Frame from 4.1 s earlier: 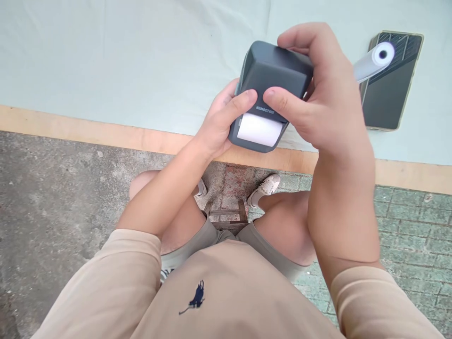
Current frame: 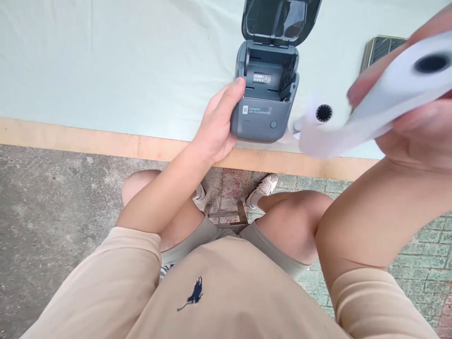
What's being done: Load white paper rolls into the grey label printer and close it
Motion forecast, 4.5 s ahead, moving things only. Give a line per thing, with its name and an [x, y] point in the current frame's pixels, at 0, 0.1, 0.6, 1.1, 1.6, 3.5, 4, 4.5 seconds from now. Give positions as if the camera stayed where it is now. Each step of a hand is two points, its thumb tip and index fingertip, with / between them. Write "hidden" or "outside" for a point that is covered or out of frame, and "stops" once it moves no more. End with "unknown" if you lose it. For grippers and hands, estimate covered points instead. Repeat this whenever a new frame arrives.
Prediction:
grey label printer: [266, 87] [266, 88] [268, 91] [273, 91] [270, 96] [262, 89] [265, 88] [268, 89]
thin white paper roll with wide black core: [312, 121] [312, 121] [312, 121] [312, 121] [312, 121] [312, 121] [312, 121] [295, 130]
thick white paper roll with narrow core: hidden [299, 117] [273, 97] [276, 99] [260, 135] hidden [351, 75] [351, 75]
left hand: [243, 76]/[265, 84] [248, 81]/[261, 91] [254, 89]/[264, 92] [261, 110]/[262, 91] [255, 92]/[257, 93] [238, 75]/[266, 80] [242, 74]/[264, 80] [248, 80]/[259, 91]

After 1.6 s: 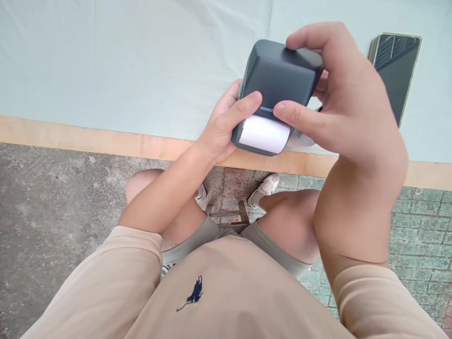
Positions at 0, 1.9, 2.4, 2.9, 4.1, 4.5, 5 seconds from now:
grey label printer: [275, 94] [267, 87] [269, 86] [273, 87] [283, 89] [273, 93] [275, 90]
thin white paper roll with wide black core: [304, 140] [304, 140] [304, 140] [300, 129] [277, 108] [263, 131] [267, 125]
thick white paper roll with narrow core: [265, 134] hidden [358, 72] stops
left hand: [260, 90]/[262, 91] [242, 73]/[271, 78] [247, 72]/[268, 78] [253, 78]/[264, 89] [258, 100]/[270, 85] [260, 90]/[271, 86] [236, 70]/[268, 75]

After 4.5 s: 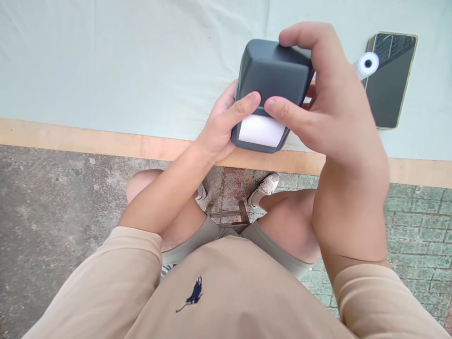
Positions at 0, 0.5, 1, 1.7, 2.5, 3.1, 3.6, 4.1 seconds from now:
thin white paper roll with wide black core: [261, 130] [265, 124] [273, 89] [346, 89] [315, 125] stops
thick white paper roll with narrow core: [361, 69] [361, 69] [361, 69] [361, 69] [350, 71] [291, 92] [274, 97] [268, 133]
left hand: [257, 89]/[268, 86] [234, 70]/[265, 74] [243, 76]/[267, 85] [248, 83]/[259, 84] [251, 81]/[258, 80] [260, 94]/[267, 76] [262, 105]/[263, 77] [249, 81]/[269, 84]
right hand: [273, 104]/[278, 44] [293, 100]/[295, 38] unknown

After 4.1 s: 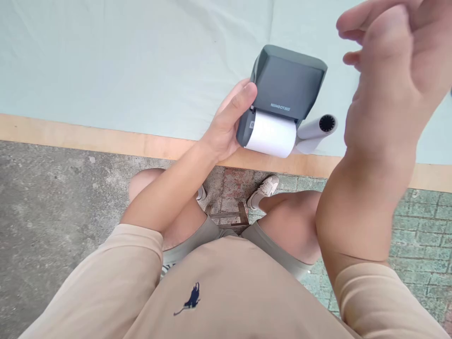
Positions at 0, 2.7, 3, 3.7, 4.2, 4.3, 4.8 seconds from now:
grey label printer: [280, 98] [271, 90] [274, 89] [273, 89] [274, 88] [275, 90] [275, 92]
thin white paper roll with wide black core: [316, 128] [316, 128] [316, 128] [312, 122] [346, 113] [320, 134] [280, 104]
thick white paper roll with narrow core: [272, 134] [375, 56] [339, 81] stops
left hand: [254, 83]/[274, 86] [251, 76]/[268, 79] [254, 77]/[269, 77] [253, 77]/[268, 83] [253, 79]/[268, 86] [258, 83]/[270, 91] [261, 94]/[273, 88]

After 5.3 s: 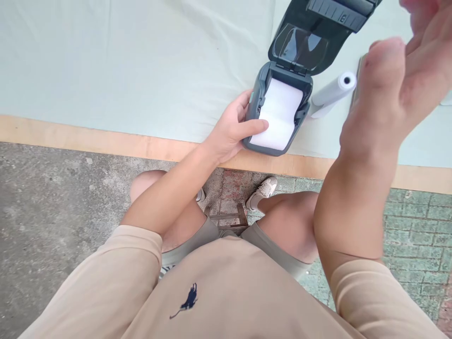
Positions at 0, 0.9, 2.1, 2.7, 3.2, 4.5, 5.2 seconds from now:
grey label printer: [280, 100] [269, 103] [283, 99] [271, 93] [270, 93] [277, 100] [276, 111]
thin white paper roll with wide black core: [281, 104] [259, 130] [288, 105] [335, 134] stops
thick white paper roll with narrow core: [333, 90] [333, 90] [333, 90] [333, 90] [362, 60] [279, 104] [272, 139]
left hand: [270, 112]/[272, 96] [240, 76]/[273, 86] [262, 99]/[274, 98] [249, 79]/[273, 85] [248, 82]/[271, 86] [260, 100]/[270, 92] [256, 91]/[274, 96]
right hand: [295, 110]/[287, 101] [292, 97]/[287, 55] [310, 113]/[295, 100] [388, 115]/[392, 79] [344, 85]/[346, 61] unknown

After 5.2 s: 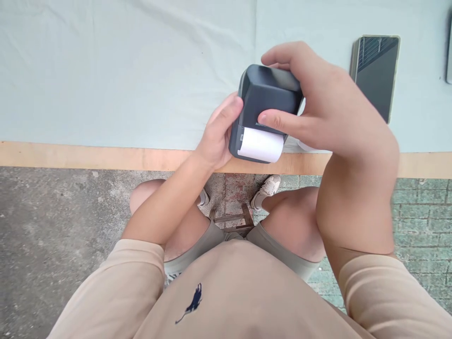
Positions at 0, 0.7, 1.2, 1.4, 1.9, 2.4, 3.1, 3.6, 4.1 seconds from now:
grey label printer: [265, 113] [259, 97] [269, 105] [264, 101] [260, 96] [262, 95] [264, 95] [264, 96] [266, 103]
thin white paper roll with wide black core: [309, 148] [309, 148] [309, 148] [309, 148] [309, 148] [309, 148] [348, 133] hidden [274, 105]
thick white paper roll with narrow core: [261, 144] [256, 114] [275, 116] [302, 99] [394, 42] [346, 85] stops
left hand: [243, 95]/[262, 98] [220, 78]/[255, 92] [259, 108]/[267, 98] [246, 93]/[259, 101] [240, 86]/[263, 89] [240, 85]/[260, 93] [246, 84]/[266, 87] [243, 84]/[261, 91] [253, 103]/[264, 96]
right hand: [267, 117]/[259, 68] [280, 117]/[281, 56] [278, 116]/[270, 104] unknown

